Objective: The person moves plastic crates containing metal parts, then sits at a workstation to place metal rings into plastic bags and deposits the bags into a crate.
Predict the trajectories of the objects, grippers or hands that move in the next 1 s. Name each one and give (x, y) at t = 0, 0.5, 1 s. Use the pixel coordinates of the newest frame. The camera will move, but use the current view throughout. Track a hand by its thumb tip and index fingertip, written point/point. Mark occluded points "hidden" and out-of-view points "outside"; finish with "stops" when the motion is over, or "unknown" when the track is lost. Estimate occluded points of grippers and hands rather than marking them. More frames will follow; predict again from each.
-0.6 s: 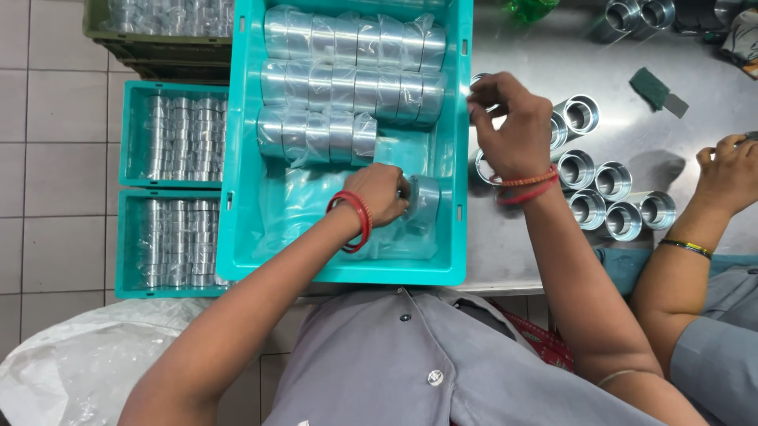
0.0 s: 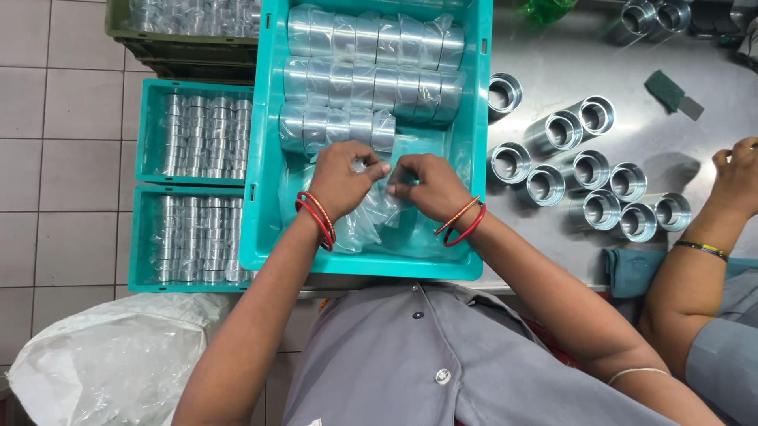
metal ring in clear plastic bag: (391, 189) (399, 169) (485, 149)
left hand: (386, 171)/(379, 167) (374, 191)/(369, 192) (362, 208)/(376, 199)
right hand: (391, 194)/(396, 177) (424, 153)/(426, 147) (475, 146)/(477, 118)

